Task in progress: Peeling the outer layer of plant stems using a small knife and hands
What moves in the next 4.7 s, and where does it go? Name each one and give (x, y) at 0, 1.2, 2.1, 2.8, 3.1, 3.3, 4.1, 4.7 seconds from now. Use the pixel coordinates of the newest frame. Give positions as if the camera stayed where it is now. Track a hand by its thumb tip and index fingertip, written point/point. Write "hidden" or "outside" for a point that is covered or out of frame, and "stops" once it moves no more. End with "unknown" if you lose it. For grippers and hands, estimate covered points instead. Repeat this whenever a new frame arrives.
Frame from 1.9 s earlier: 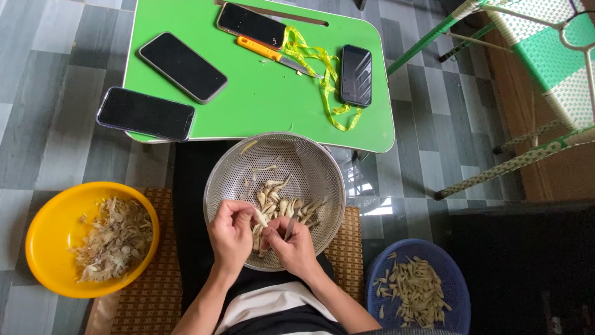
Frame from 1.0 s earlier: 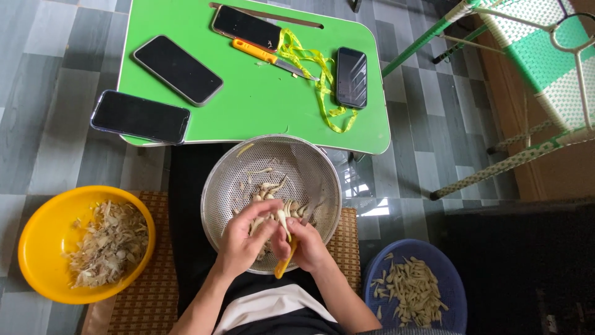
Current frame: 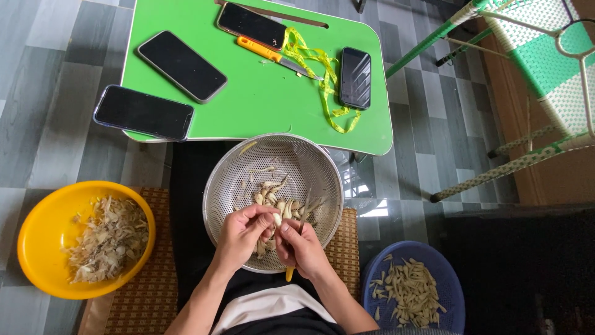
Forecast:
small knife with yellow handle: (297, 238) (300, 241) (302, 245) (295, 269) (306, 253) (284, 241) (282, 241) (293, 227)
pale plant stem with white bulb: (277, 221) (277, 225) (275, 231) (262, 216) (265, 220) (260, 230) (259, 233) (269, 230)
left hand: (272, 217)/(279, 215) (271, 226)/(276, 220) (264, 225)/(271, 220) (268, 224)/(263, 210) (269, 229)/(267, 216) (272, 236)/(265, 229) stops
right hand: (281, 225)/(281, 244) (278, 229)/(282, 249) (283, 241)/(283, 258) (284, 258)/(268, 275) (309, 256)/(282, 250) (290, 250)/(284, 219) (286, 250)/(275, 227) (301, 225)/(288, 203)

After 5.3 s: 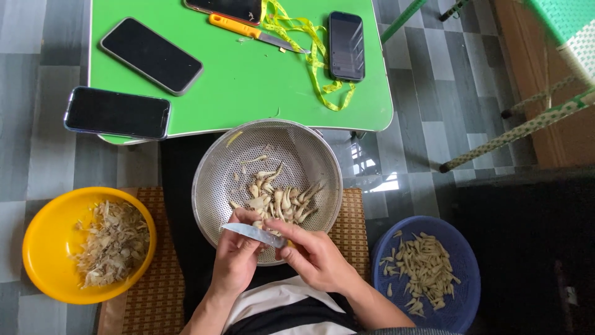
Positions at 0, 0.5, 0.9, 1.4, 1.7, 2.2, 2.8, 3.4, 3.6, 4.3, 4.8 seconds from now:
small knife with yellow handle: (280, 242) (281, 243) (278, 237) (301, 201) (297, 215) (274, 233) (273, 236) (278, 234) (276, 232) (296, 200) (325, 218)
pale plant stem with white bulb: (256, 226) (257, 227) (255, 224) (256, 222) (258, 219) (253, 229) (258, 229) (258, 222) (260, 222) (261, 217) (292, 228)
left hand: (256, 235)/(258, 225) (259, 234)/(258, 233) (262, 233)/(264, 225) (251, 221)/(260, 214) (251, 220)/(258, 212) (264, 231)/(258, 226) (264, 224)/(261, 218) (264, 227)/(251, 211) (268, 226)/(265, 210) (276, 228)/(274, 225) (284, 237)/(278, 215)
right hand: (282, 251)/(267, 222) (282, 249)/(266, 227) (278, 244)/(267, 226) (307, 216)/(286, 215) (298, 222)/(294, 230) (282, 244)/(271, 212) (282, 247)/(265, 224) (281, 238)/(272, 220) (282, 239)/(276, 224) (299, 218)/(289, 210) (308, 221)/(305, 208)

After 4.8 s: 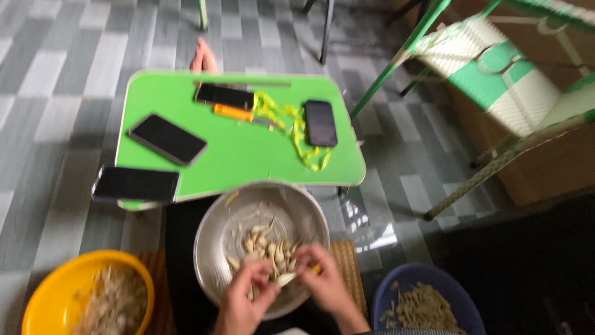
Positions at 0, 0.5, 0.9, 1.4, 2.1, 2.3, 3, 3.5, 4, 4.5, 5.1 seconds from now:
small knife with yellow handle: (314, 267) (360, 270) (341, 262) (290, 248) (290, 256) (291, 258) (298, 250) (301, 249) (299, 249) (294, 254) (287, 264)
pale plant stem with papery skin: hidden hidden (276, 247) (263, 249) (261, 248) (262, 249) (267, 248) (273, 258) (270, 258) (267, 258) (265, 263)
left hand: (277, 288)/(271, 266) (261, 252)/(265, 239) (279, 250)/(280, 242) (260, 253)/(260, 236) (261, 257)/(263, 256) (263, 258)/(262, 261) (255, 254)/(248, 264) (265, 259)/(263, 251) (269, 264)/(265, 263) (266, 261)/(264, 259) (263, 269)/(258, 268)
right hand: (299, 271)/(296, 259) (370, 276)/(347, 263) (321, 268)/(313, 263) (264, 258)/(269, 260) (262, 262)/(267, 258) (262, 265)/(267, 260) (272, 263)/(274, 253) (282, 254)/(278, 256) (274, 256)/(274, 253) (269, 254)/(271, 258) (267, 266)/(267, 268)

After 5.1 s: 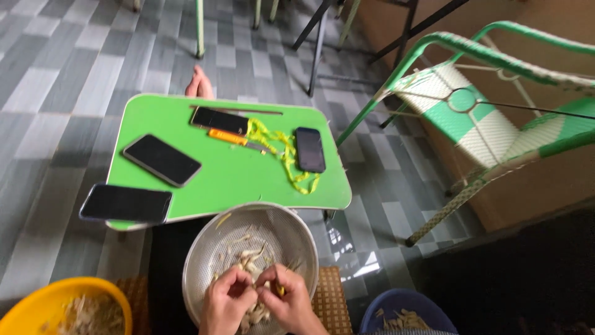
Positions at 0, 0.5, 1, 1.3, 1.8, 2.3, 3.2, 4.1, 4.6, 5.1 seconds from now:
small knife with yellow handle: (280, 287) (289, 276) (290, 273) (290, 279) (287, 287) (284, 277) (280, 286) (282, 277) (283, 272) hidden
pale plant stem with papery skin: (258, 286) (258, 282) (268, 286) (264, 286) (260, 289) (260, 293) (256, 285) (253, 288) (257, 284) (237, 281)
left hand: (254, 292)/(249, 291) (254, 289)/(248, 294) (261, 283)/(261, 283) (262, 288)/(258, 288) (259, 293)/(257, 293) (259, 294)/(256, 296) (255, 290)/(254, 289) unknown
right hand: (259, 289)/(261, 291) (262, 281)/(264, 283) (272, 282)/(270, 284) (264, 288)/(264, 286) (260, 290)/(263, 288) (266, 289)/(265, 290) (258, 288)/(259, 286) (255, 285)/(257, 291) (264, 272)/(267, 280) (267, 294)/(252, 270)

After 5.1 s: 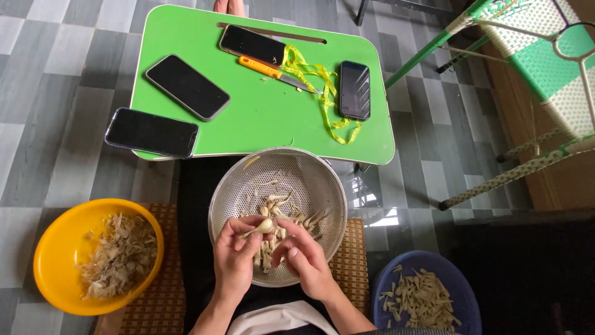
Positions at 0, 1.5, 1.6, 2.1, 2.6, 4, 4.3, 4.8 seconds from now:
small knife with yellow handle: hidden (309, 235) (307, 238) (297, 242) (307, 230) (301, 231) (302, 232) (294, 245)
pale plant stem with papery skin: (261, 228) (273, 240) (273, 240) (272, 237) (267, 236) (275, 244) stops
left hand: (260, 234)/(255, 235) (275, 247)/(272, 244) (272, 245)/(273, 241) (274, 243)/(276, 233) (264, 242)/(265, 238) (276, 247)/(274, 249) (276, 247)/(274, 248) (280, 254)/(277, 248)
right hand: (293, 247)/(278, 220) (288, 238)/(285, 236) (285, 241)/(283, 241) (279, 240)/(290, 247) (300, 234)/(299, 240) (280, 239)/(281, 240) (279, 237)/(277, 234) (277, 245)/(272, 243)

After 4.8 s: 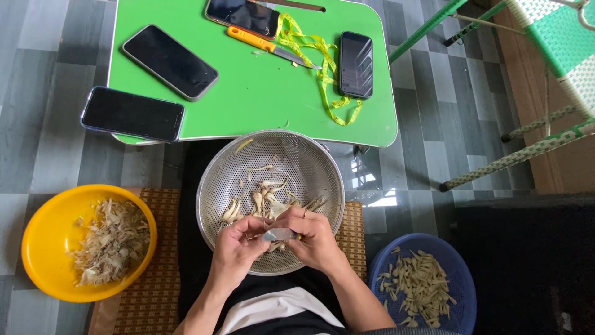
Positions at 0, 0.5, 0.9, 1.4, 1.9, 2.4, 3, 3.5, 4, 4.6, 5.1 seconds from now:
small knife with yellow handle: (290, 234) (300, 217) (299, 220) (301, 224) (319, 207) (309, 216) (303, 221) (302, 222) (301, 217) (305, 219) (314, 213)
pale plant stem with papery skin: (267, 234) (275, 232) (274, 226) (272, 228) (286, 222) (280, 222) (279, 222) (278, 221) (277, 220) (279, 219) (280, 211)
left hand: (276, 242)/(273, 236) (275, 232)/(275, 231) (269, 224)/(265, 228) (269, 231)/(265, 237) (256, 238)/(250, 245) (282, 228)/(277, 226) (271, 224)/(271, 221) (271, 224)/(271, 219) (270, 224)/(270, 223) (278, 220)/(277, 219) (265, 213)/(268, 212)
right hand: (272, 234)/(267, 232) (277, 224)/(274, 222) (272, 222)/(272, 219) (274, 227)/(273, 224) (299, 209)/(294, 211) (284, 218)/(281, 215) (271, 229)/(277, 221) (271, 225)/(280, 219) (268, 228)/(274, 219) (270, 226)/(274, 213) (292, 212)/(292, 206)

